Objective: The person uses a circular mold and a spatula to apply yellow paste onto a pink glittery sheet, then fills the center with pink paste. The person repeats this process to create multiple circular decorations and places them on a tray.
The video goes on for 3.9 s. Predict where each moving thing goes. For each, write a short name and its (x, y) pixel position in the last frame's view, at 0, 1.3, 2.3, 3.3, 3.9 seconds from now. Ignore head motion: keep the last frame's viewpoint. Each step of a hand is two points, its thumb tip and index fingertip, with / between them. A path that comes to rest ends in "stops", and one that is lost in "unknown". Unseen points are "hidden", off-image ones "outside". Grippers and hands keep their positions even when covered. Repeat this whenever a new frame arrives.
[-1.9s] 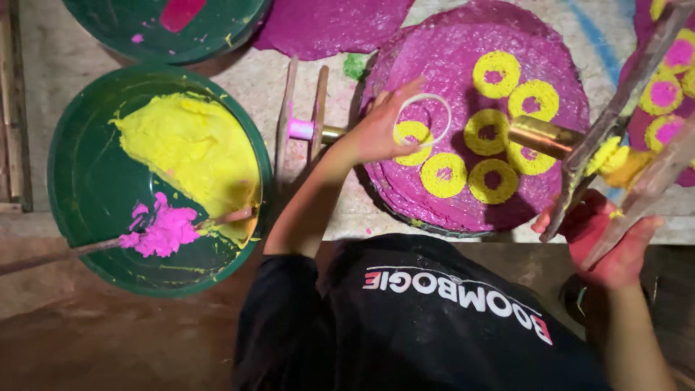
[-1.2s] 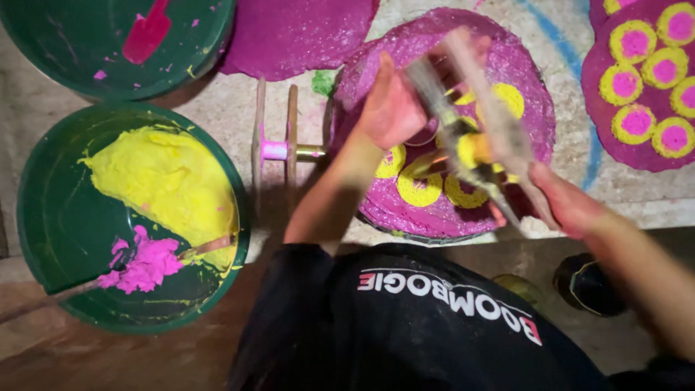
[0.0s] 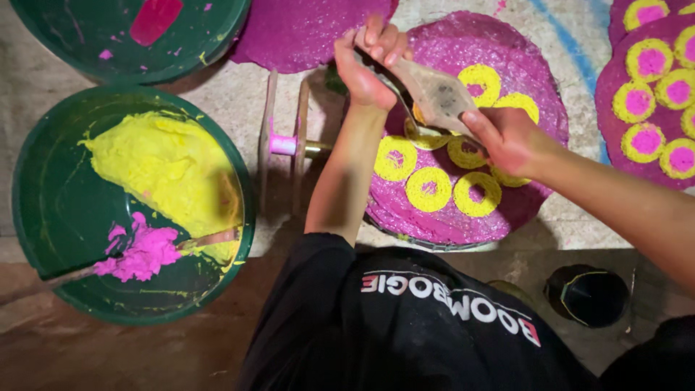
white ring mold: (428, 126) (417, 71) (431, 99) stops
wooden and brass press for yellow paste: (437, 100) (615, 162) outside outside (105, 361)
wooden spatula with yellow paste: (212, 240) (212, 240) (212, 240) (190, 285) (225, 274)
left hand: (356, 29)/(368, 44) (420, 98)/(412, 30) (395, 376)/(393, 369) (111, 368)/outside (128, 347)/(92, 353)
right hand: (468, 116)/(468, 131) (633, 216)/(567, 199) outside/(487, 349) (209, 281)/(208, 276) (237, 275)/(232, 269)

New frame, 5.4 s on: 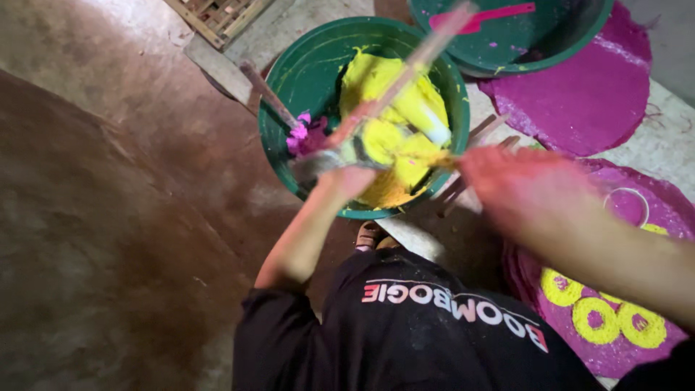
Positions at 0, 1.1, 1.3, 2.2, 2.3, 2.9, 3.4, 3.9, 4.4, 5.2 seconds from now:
wooden and brass press for yellow paste: (375, 136) (321, 64) (454, 138) (594, 288) (594, 288) (670, 339) (604, 265) (629, 254) (599, 215) (597, 202)
wooden spatula with yellow paste: (434, 159) (395, 177) (400, 172) (424, 145) stops
round pink glittery sheet stack with yellow rings: (608, 266) (608, 266) (608, 266) (608, 266) (608, 266) (548, 249) (616, 239) stops
left hand: (381, 149)/(375, 105) (346, 95)/(337, 69) (421, 190)/(433, 186) (558, 297)/(604, 286) (555, 284)/(585, 282) (503, 174)/(506, 165) (537, 198)/(532, 160) (617, 156)/(656, 149) (563, 110)/(587, 118) (588, 96)/(594, 113)
right hand: (483, 189)/(467, 168) (432, 196)/(421, 176) (513, 156)/(504, 107) (603, 347)/(641, 292) (587, 370)/(560, 310) (616, 386)/(610, 329) (633, 339)/(568, 288) (653, 328)/(597, 313) (629, 255)/(578, 284) (611, 242)/(583, 264)

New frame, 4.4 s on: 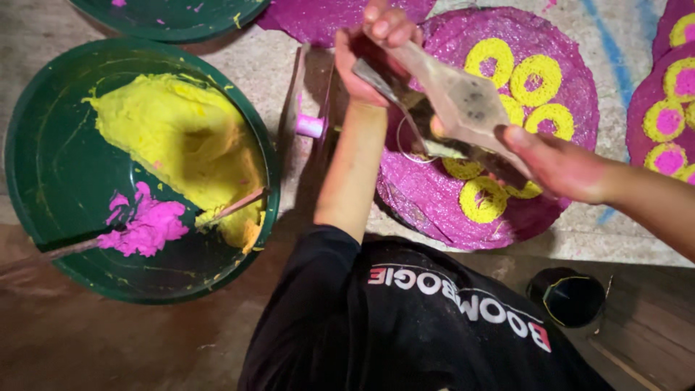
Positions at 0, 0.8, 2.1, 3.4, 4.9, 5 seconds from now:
white ring mold: (418, 139) (418, 139) (414, 132) (416, 127) (416, 172) (416, 172)
wooden and brass press for yellow paste: (458, 111) (447, 101) (601, 184) (597, 186) (577, 186) (560, 173)
round pink glittery sheet stack with yellow rings: (486, 128) (486, 128) (486, 128) (486, 128) (468, 123) (465, 118)
left hand: (341, 35)/(370, 25) outside/(372, 13) (417, 138)/(430, 126) (424, 163)/(436, 138) (382, 170)/(345, 137) (373, 168)/(347, 134)
right hand: (508, 131)/(494, 168) (486, 130)/(483, 155) (631, 248)/(540, 215) (621, 250)/(537, 207) (613, 243)/(535, 217) (601, 227)/(528, 196)

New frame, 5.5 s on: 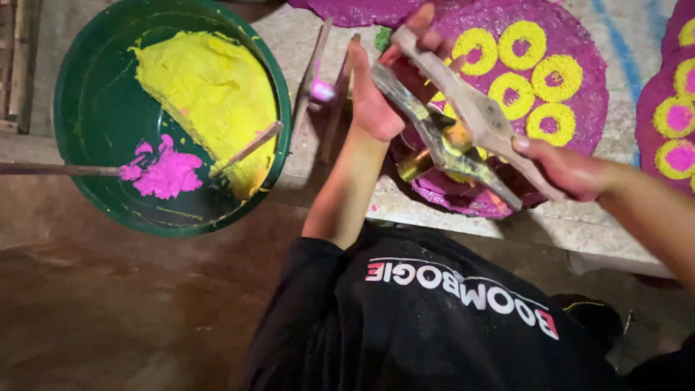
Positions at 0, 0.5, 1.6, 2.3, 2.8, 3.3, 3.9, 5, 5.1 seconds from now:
white ring mold: (430, 162) (430, 162) (420, 133) (370, 190) (370, 197) (384, 197) (349, 177) stops
wooden and brass press for yellow paste: (462, 130) (433, 98) (523, 80) outside outside stops
wooden and brass press for pink paste: (325, 92) (325, 92) (325, 92) (325, 92) (345, 126) (405, 136) hidden (522, 48) (511, 45)
left hand: (353, 51)/(423, 25) (336, 51)/(358, 53) (429, 114)/(413, 80) (384, 214)/(354, 168) (391, 218)/(356, 175) (400, 208)/(385, 182) (291, 103)/(322, 105) (407, 20)/outside (395, 15)/(416, 1)
right hand: (520, 139)/(497, 173) (473, 119)/(490, 158) (581, 106)/(568, 140) outside (373, 29)/(378, 13) outside (588, 6)/(521, 4) (551, 108)/(534, 156) (534, 110)/(528, 155)

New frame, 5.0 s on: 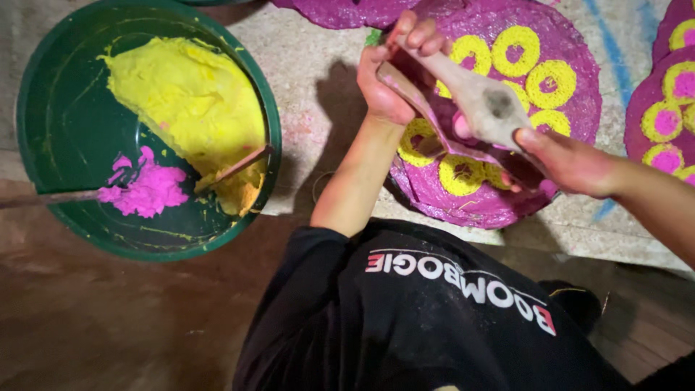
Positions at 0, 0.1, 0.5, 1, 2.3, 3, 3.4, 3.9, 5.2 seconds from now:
wooden and brass press for pink paste: (480, 111) (471, 107) (466, 99) (487, 61) (531, 79) (525, 123) (536, 120) (561, 114) (596, 26)
left hand: (383, 52)/(403, 33) (372, 46)/(391, 33) (368, 35)/(392, 32) outside (429, 15)/(441, 23) (437, 52)/(449, 61) (446, 38)/(458, 48) (469, 44)/(477, 54) outside
right hand: (521, 131)/(508, 174) (506, 134)/(502, 172) (500, 136)/(496, 167) (514, 105)/(504, 134) (535, 124)/(527, 148) (533, 163)/(520, 192) (539, 156)/(517, 181) (562, 152)/(553, 185) (551, 90)/(547, 117)

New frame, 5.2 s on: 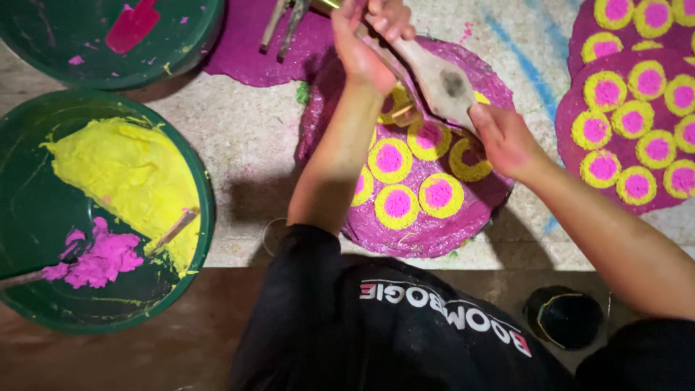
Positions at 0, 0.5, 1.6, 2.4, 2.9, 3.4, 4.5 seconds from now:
wooden and brass press for pink paste: (440, 87) (411, 61) (359, 87) (213, 382) outside (22, 338) (19, 315)
wooden spatula with pink paste: (24, 279) (24, 279) (24, 279) (24, 279) (24, 279) (174, 244) (221, 247)
left hand: outside/(371, 16) outside/(333, 4) (383, 119)/(383, 51) (181, 387)/(186, 366) outside (76, 326)/(68, 324) (61, 310)/(16, 319)
right hand: (473, 107)/(478, 129) (440, 79)/(443, 90) (447, 143)/(450, 91) (334, 364)/(312, 326) (103, 331)/(61, 330) (152, 281)/(166, 271) (204, 281)/(175, 281)

